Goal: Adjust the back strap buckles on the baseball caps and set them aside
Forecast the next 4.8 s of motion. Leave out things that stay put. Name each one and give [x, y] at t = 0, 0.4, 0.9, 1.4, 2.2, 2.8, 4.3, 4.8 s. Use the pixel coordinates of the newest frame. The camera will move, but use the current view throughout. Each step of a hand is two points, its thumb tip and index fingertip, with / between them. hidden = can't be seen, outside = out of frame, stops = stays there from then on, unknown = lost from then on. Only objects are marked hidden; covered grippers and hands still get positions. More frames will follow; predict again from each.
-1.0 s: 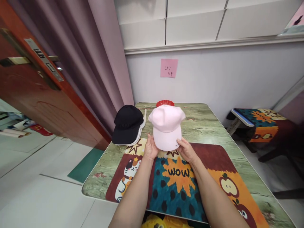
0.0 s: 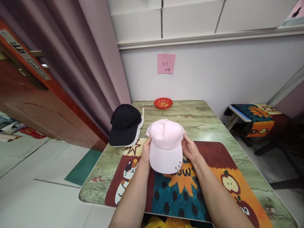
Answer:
pink baseball cap: [166, 144] [170, 153] [172, 157] [171, 156] [173, 156] [169, 160] [168, 130] [172, 126]
left hand: [153, 135]/[160, 131] [147, 135]/[157, 130] [145, 137]/[163, 133] [141, 138]/[159, 131] [149, 136]/[161, 131] [139, 142]/[161, 132] [161, 137]/[159, 131] [163, 139]/[162, 134]
right hand: [183, 134]/[180, 132] [188, 135]/[179, 136] [186, 135]/[177, 134] [187, 133]/[176, 133] [187, 136]/[179, 134] [179, 142]/[174, 140] [179, 136]/[178, 133] [180, 137]/[180, 129]

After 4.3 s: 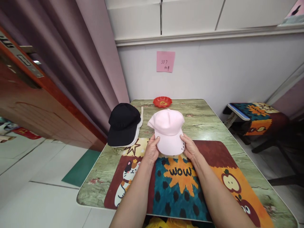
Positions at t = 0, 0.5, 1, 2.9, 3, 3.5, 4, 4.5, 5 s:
pink baseball cap: [168, 130] [172, 126] [179, 121] [170, 125] stops
left hand: [161, 136]/[159, 131] [163, 139]/[162, 133] [151, 132]/[160, 132] [163, 130]/[154, 123] [161, 127]/[154, 118] [160, 127]/[162, 120] [161, 129]/[165, 126] [160, 130]/[163, 130] [161, 128]/[164, 127]
right hand: [179, 136]/[178, 133] [181, 137]/[180, 129] [183, 136]/[185, 131] [180, 134]/[180, 129] [178, 134]/[179, 130] [181, 133]/[179, 131] [171, 126]/[171, 125] [174, 131]/[174, 131] [176, 121]/[175, 122]

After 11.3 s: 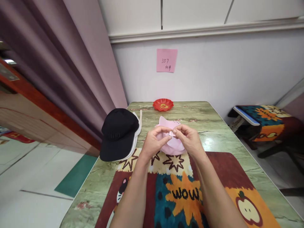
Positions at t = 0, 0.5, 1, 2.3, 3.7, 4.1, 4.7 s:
left hand: [172, 137]/[171, 132] [170, 136]/[169, 130] [168, 134]/[167, 136] [164, 135]/[163, 137] [167, 133]/[164, 133] unknown
right hand: [173, 130]/[174, 134] [171, 130]/[171, 129] [168, 136]/[166, 131] [169, 139]/[167, 134] [169, 136]/[165, 134] [172, 130]/[172, 137] [172, 129]/[174, 135]

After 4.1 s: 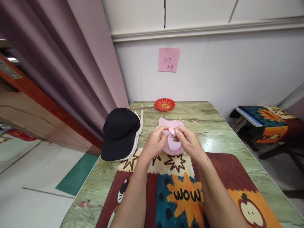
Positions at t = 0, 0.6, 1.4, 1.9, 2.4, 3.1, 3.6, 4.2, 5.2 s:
right hand: [175, 130]/[174, 137] [175, 129]/[177, 135] [177, 128]/[180, 133] [177, 128]/[178, 132] [177, 128]/[179, 133] [176, 134]/[179, 137] [176, 135]/[178, 139] [177, 135]/[178, 138] [177, 135]/[180, 139]

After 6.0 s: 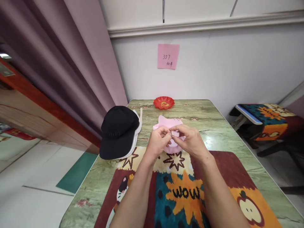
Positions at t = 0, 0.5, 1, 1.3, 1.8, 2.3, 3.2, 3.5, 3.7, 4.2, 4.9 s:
left hand: [173, 135]/[170, 136] [170, 135]/[168, 136] [160, 133]/[160, 133] [164, 131]/[164, 125] [167, 131]/[168, 136] [169, 134]/[169, 136] [168, 132]/[170, 132] [170, 134]/[169, 138] [170, 134]/[168, 138] [162, 126]/[165, 130] [168, 133]/[168, 137]
right hand: [174, 135]/[169, 132] [172, 135]/[168, 133] [174, 135]/[172, 130] [173, 135]/[169, 130] [175, 133]/[173, 137] [174, 132]/[176, 140] [173, 133]/[174, 139] [172, 134]/[172, 140] [173, 134]/[174, 140] [179, 127]/[175, 132] [171, 133]/[174, 139]

